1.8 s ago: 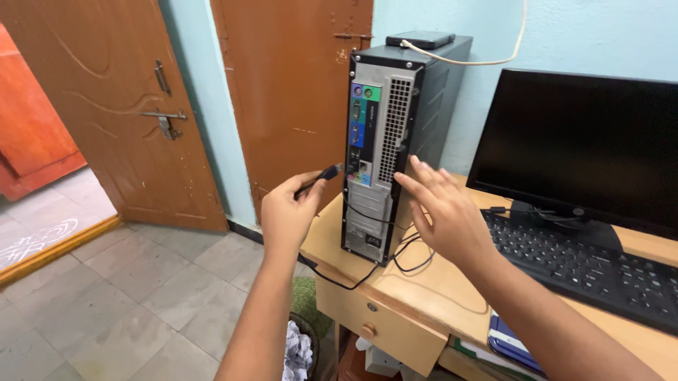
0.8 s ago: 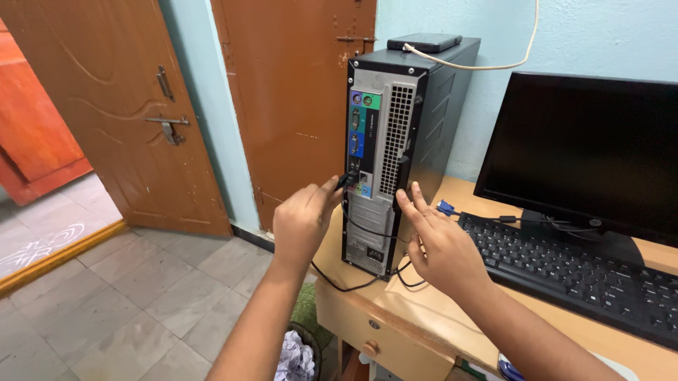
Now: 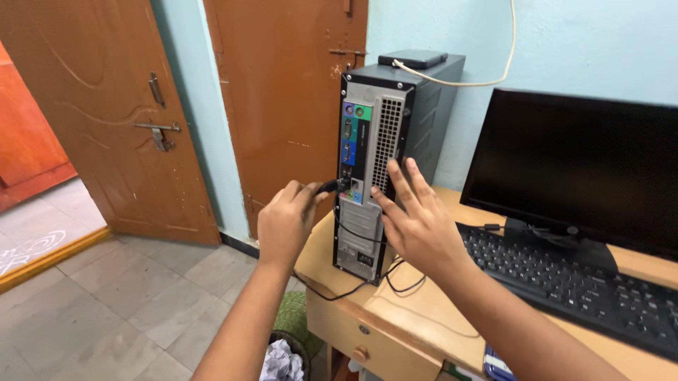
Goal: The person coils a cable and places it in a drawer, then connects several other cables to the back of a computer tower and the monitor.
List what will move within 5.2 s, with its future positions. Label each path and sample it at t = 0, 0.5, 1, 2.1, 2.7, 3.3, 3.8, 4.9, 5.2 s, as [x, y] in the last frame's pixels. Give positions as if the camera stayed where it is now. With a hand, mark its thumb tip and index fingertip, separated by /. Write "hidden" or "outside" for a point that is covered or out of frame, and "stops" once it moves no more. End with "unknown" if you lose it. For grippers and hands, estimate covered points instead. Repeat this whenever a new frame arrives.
black USB cable: [322, 295] [316, 314] [331, 312] [320, 316] [321, 319] [325, 306] [323, 308] [331, 328] [334, 320]
left hand: [324, 195]/[316, 187] [327, 184]/[313, 204] [338, 186]/[331, 194] [331, 200]/[334, 191] [339, 203]/[337, 190] [339, 196]/[337, 184] [340, 198]/[337, 189] [322, 303]/[327, 304] [316, 301]/[322, 300]
right hand: [383, 217]/[375, 191] [388, 220]/[376, 193] [392, 220]/[379, 190] [390, 228]/[377, 194] [389, 225]/[385, 202] [396, 215]/[387, 197] [379, 118]/[384, 75] [445, 308]/[429, 270] [435, 294]/[429, 256]

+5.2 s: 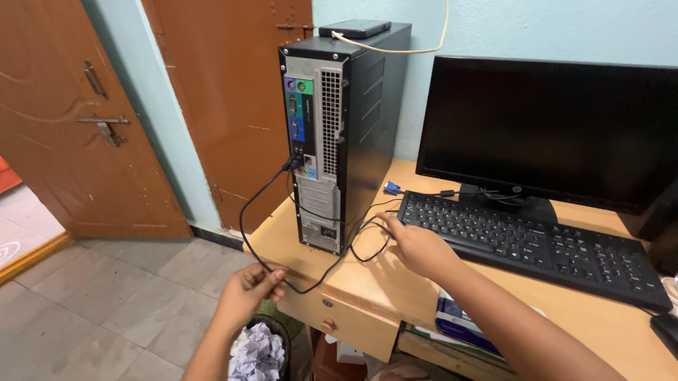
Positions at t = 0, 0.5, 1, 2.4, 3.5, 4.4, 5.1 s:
black USB cable: [297, 290] [332, 287] [348, 276] [316, 297] [254, 237] [244, 230] [241, 223]
left hand: [278, 274]/[285, 273] [343, 290]/[330, 307] [379, 276]/[375, 250] [284, 272]/[285, 261] [214, 209]/[211, 205] [309, 249]/[299, 233] [301, 242]/[297, 209]
right hand: [391, 255]/[384, 221] [378, 315]/[372, 304] [386, 281]/[371, 259] [366, 312]/[362, 305] [355, 269]/[360, 267] [353, 226]/[365, 226] [336, 160]/[362, 165]

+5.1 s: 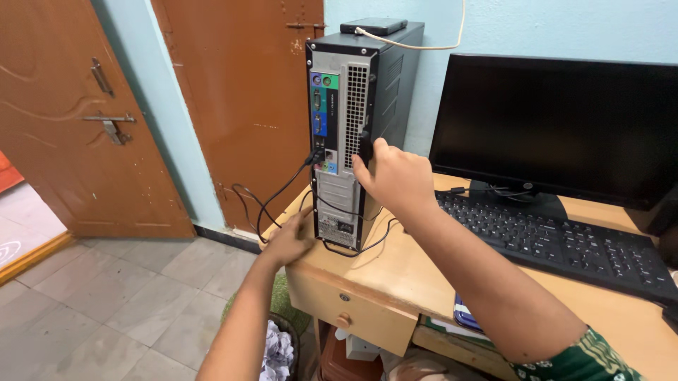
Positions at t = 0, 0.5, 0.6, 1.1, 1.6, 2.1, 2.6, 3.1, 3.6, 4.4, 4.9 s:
black USB cable: [261, 222] [255, 212] [256, 210] [261, 207] [272, 216] [272, 216] [272, 216] [272, 216] [257, 222] [253, 218] [257, 232]
black computer tower: [360, 135] [358, 138] [356, 135] [348, 129] [352, 139] [352, 139] [352, 136] [355, 134] [360, 130] stops
left hand: [314, 242]/[309, 210] [310, 220]/[313, 218] [307, 219]/[309, 219] [294, 171]/[285, 155] [319, 179]/[322, 173] [319, 175]/[318, 159] [313, 167]/[316, 155] [313, 169]/[313, 157] [309, 241]/[312, 229] [305, 222]/[302, 221] [301, 259]/[308, 233]
right hand: [355, 159]/[381, 163] [354, 154]/[377, 162] [355, 152]/[376, 160] [358, 143]/[379, 152] [362, 153]/[383, 161] [345, 168]/[391, 129] [342, 158]/[388, 129] [341, 167]/[387, 130] [351, 234]/[358, 233] [331, 228]/[319, 220] [342, 247]/[329, 235]

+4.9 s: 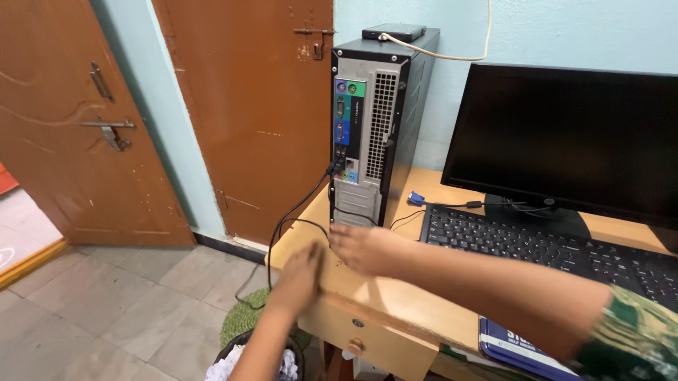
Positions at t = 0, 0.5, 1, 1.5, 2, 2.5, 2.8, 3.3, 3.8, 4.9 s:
black USB cable: [271, 246] [298, 272] [276, 248] [279, 237] [305, 239] stops
black VGA cable with blue plug: [474, 204] [474, 204] [474, 204] [474, 204] [474, 204] [479, 204] [489, 208] [508, 203] [602, 216] [625, 236]
left hand: [314, 273]/[322, 246] [279, 318]/[300, 325] [217, 209]/[206, 214] [303, 186]/[305, 186] [320, 254]/[312, 230] [461, 205]/[456, 198] [479, 210]/[467, 203] [498, 207]/[480, 203] [579, 221]/[597, 210] [566, 236]/[587, 226]
right hand: [358, 262]/[345, 250] [395, 375]/[390, 363] [442, 363]/[436, 362] [456, 366]/[446, 358] [498, 310]/[484, 280] [544, 246]/[557, 233] [544, 242]/[558, 228] [540, 243]/[556, 229] [602, 224]/[603, 217] [657, 227]/[650, 223]

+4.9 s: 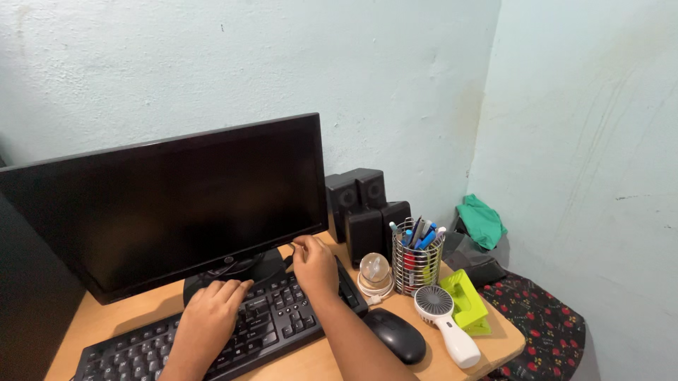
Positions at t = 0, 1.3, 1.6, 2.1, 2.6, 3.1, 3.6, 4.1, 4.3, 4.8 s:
black VGA cable with blue plug: [278, 271] [224, 270] [198, 249] [141, 204] [55, 136] [12, 165] outside [43, 292] [98, 342] [129, 371]
left hand: [233, 300]/[247, 279] [339, 153]/[336, 153] [355, 173]/[355, 174] [308, 106]/[313, 105] outside outside outside [37, 334]/[47, 333] outside outside
right hand: [298, 246]/[296, 243] [263, 293]/[269, 267] [275, 262]/[294, 239] [297, 255]/[297, 242] [290, 258]/[286, 252] [277, 270]/[271, 268] [248, 290]/[243, 286] [239, 306]/[230, 282] [198, 358]/[201, 280] outside

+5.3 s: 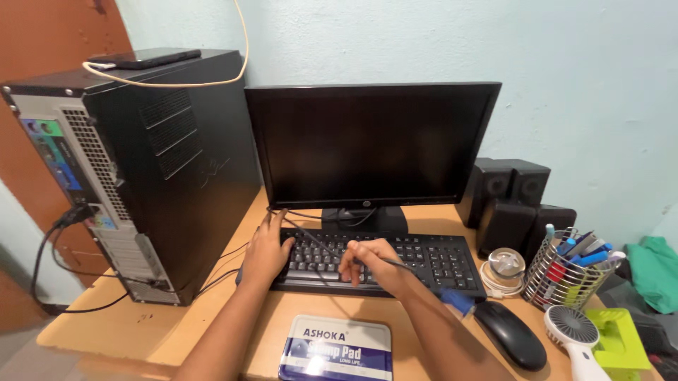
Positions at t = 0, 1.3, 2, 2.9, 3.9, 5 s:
black VGA cable with blue plug: [328, 250] [393, 177] [380, 254] [408, 218] [450, 169] [456, 109]
left hand: [292, 240]/[283, 206] [365, 207]/[374, 209] [371, 233]/[376, 230] [392, 248]/[397, 220] [428, 194]/[429, 170] [406, 123]/[413, 111]
right hand: [350, 247]/[342, 271] [398, 223]/[402, 224] [440, 222]/[445, 216] [463, 194]/[479, 179] [503, 112]/[496, 92] [507, 76]/[508, 57]

